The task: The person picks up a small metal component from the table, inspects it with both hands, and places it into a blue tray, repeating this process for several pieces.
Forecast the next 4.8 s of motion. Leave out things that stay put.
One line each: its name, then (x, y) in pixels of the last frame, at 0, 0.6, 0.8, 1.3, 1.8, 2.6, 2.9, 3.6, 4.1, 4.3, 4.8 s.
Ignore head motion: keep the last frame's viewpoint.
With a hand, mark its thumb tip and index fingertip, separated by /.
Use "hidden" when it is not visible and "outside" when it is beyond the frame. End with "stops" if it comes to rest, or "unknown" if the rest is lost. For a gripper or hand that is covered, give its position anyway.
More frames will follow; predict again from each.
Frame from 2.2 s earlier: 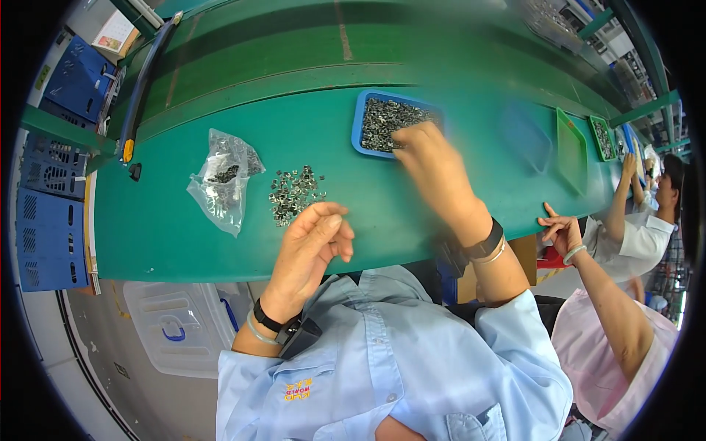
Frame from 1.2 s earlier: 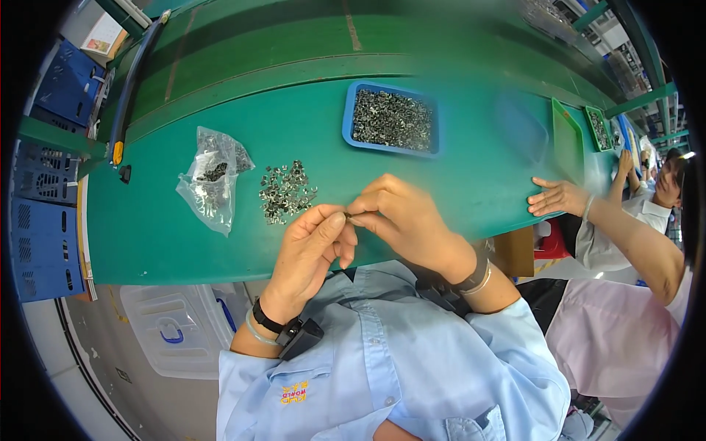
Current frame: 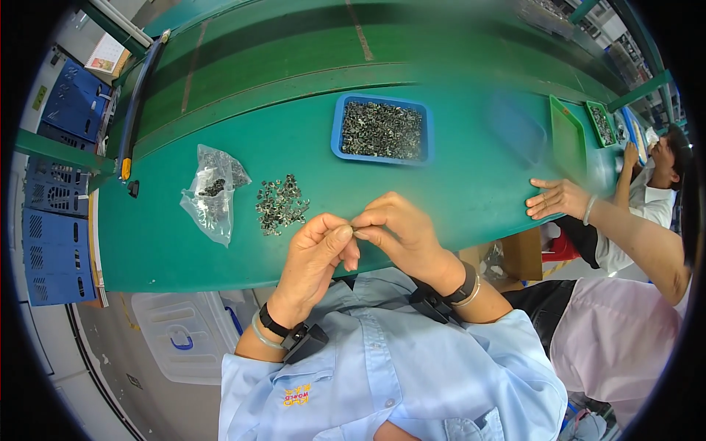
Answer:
small metal component: (353, 229) (353, 235) (354, 236) (365, 209) hidden hidden hidden hidden hidden hidden hidden
small metal component: hidden hidden hidden hidden hidden (336, 223) (344, 226) (355, 228) stops
right hand: (358, 234)/(358, 224) (359, 236)/(360, 228) (357, 237)/(360, 230) (368, 217)/(370, 209) (339, 193)/(337, 184) (346, 229)/(341, 218) (353, 231)/(348, 218) (362, 235)/(362, 223) (348, 238)/(352, 231) (347, 244)/(351, 238) (369, 237)/(369, 227)

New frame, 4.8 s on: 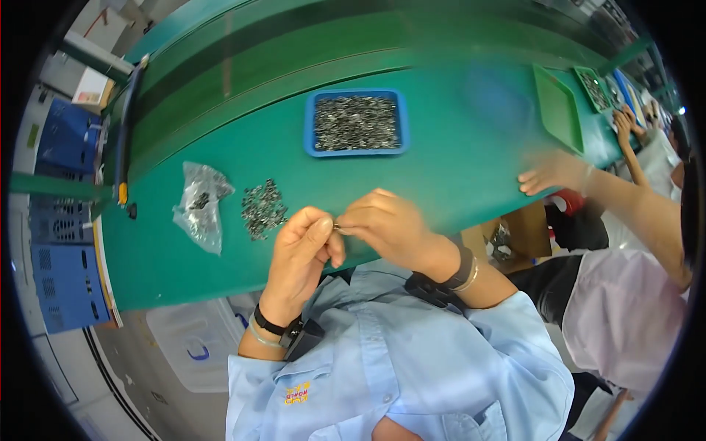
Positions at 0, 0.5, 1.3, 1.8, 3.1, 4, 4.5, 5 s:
small metal component: (335, 226) (327, 235) (329, 228) (334, 130) hidden hidden hidden hidden
small metal component: hidden hidden hidden hidden (313, 226) (299, 224) (312, 210) (317, 216)
left hand: (322, 216)/(330, 226) (309, 228)/(325, 229) (312, 224)/(322, 229) (256, 218)/(265, 209) (304, 226)/(313, 223) (287, 228)/(298, 224) (304, 211)/(316, 212) (307, 213)/(317, 213)
right hand: (347, 234)/(344, 224) (335, 237)/(333, 229) (336, 231)/(334, 225) (340, 143)/(339, 135) (322, 229)/(317, 221) (305, 236)/(299, 222) (321, 222)/(325, 212) (322, 224)/(324, 215)

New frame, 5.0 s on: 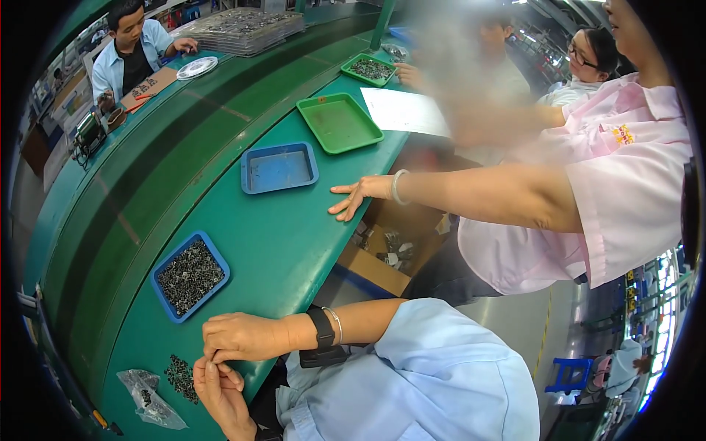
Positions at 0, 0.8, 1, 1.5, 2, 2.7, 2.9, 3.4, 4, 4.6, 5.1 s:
left hand: (208, 361)/(215, 356) (213, 366)/(221, 362) (213, 364)/(221, 362) (212, 365)/(220, 365) (208, 372)/(216, 367) (209, 369)/(217, 370) (208, 369)/(217, 370) (212, 365)/(220, 364) (180, 401)/(180, 393) (205, 375)/(214, 368) (208, 372)/(221, 367)
right hand: (220, 363)/(217, 356) (231, 362)/(223, 358) (231, 361)/(222, 357) (230, 361)/(223, 357) (227, 366)/(220, 362) (229, 367)/(224, 363) (230, 366)/(224, 362) (229, 360)/(224, 357) (210, 357)/(201, 351) (222, 372)/(210, 367) (225, 366)/(213, 362)

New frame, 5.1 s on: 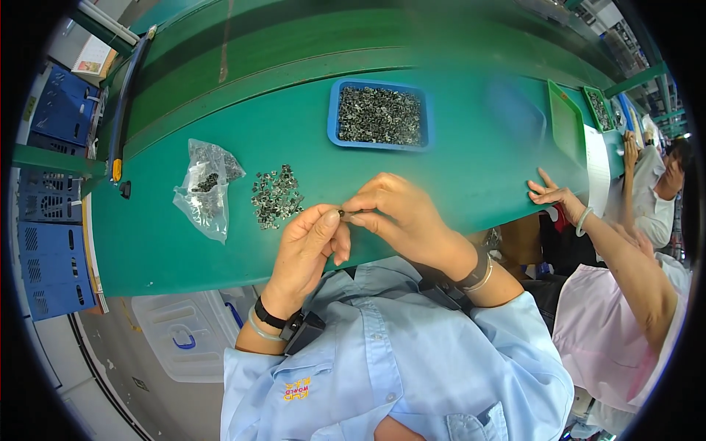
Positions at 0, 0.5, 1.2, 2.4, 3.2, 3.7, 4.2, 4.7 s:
small metal component: (341, 213) (344, 217) (347, 220) (359, 226) (358, 225) hidden hidden hidden
left hand: (331, 212)/(347, 218) (332, 216)/(345, 219) (336, 214)/(347, 216) (344, 218)/(353, 224) (345, 216)/(351, 223) (302, 220)/(317, 207) (273, 222)/(281, 195) (293, 224)/(304, 208)
right hand: (356, 222)/(350, 208) (352, 222)/(351, 212) (355, 223)/(354, 213) (366, 228)/(368, 221) (362, 229)/(365, 222) (389, 133)/(384, 120) (332, 177)/(319, 174) (334, 188)/(330, 177)

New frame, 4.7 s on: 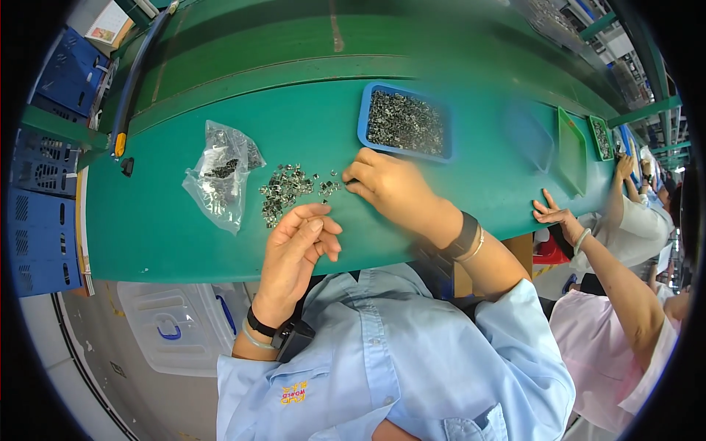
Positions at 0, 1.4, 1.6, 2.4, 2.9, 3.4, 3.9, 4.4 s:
small metal component: (345, 182) (370, 218) (373, 218) (377, 217) (383, 229) (380, 225) (386, 233) hidden
left hand: (314, 221)/(325, 206) (359, 212)/(370, 222) (362, 211)/(371, 218) (367, 212)/(372, 217) (369, 221)/(375, 226) (373, 216)/(376, 224) (378, 223)/(380, 228) (378, 213)/(382, 224)
right hand: (355, 189)/(352, 178) (379, 224)/(382, 215) (383, 223)/(384, 215) (387, 222)/(388, 215) (388, 232)/(390, 224) (387, 229)/(389, 223) (387, 236)/(393, 228) (380, 219)/(380, 214)

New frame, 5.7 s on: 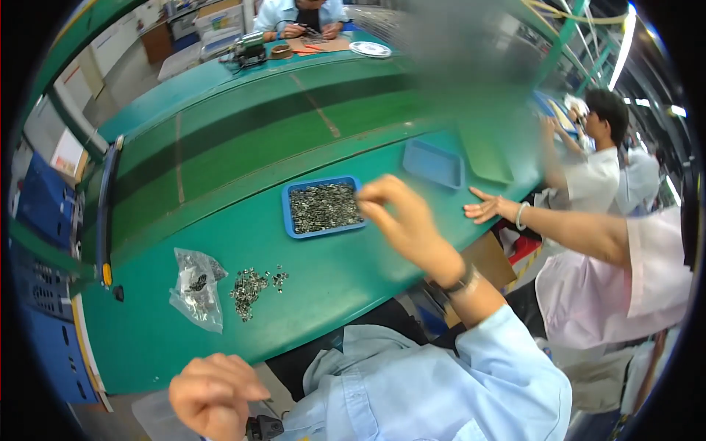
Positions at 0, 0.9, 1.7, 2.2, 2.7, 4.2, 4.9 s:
small metal component: hidden hidden (294, 259) (306, 266) (320, 275) (324, 289) (324, 289)
left hand: (209, 385)/(211, 367) (260, 322)/(243, 302) (287, 305)/(274, 280) (281, 302)/(273, 280) (307, 293)/(305, 281) (314, 289)/(325, 286) (316, 288)/(325, 289)
right hand: (370, 209)/(368, 198) (300, 262)/(290, 254) (307, 259)/(295, 253) (296, 269)/(297, 261) (326, 279)/(325, 271) (331, 292)/(328, 283) (332, 294)/(331, 284)

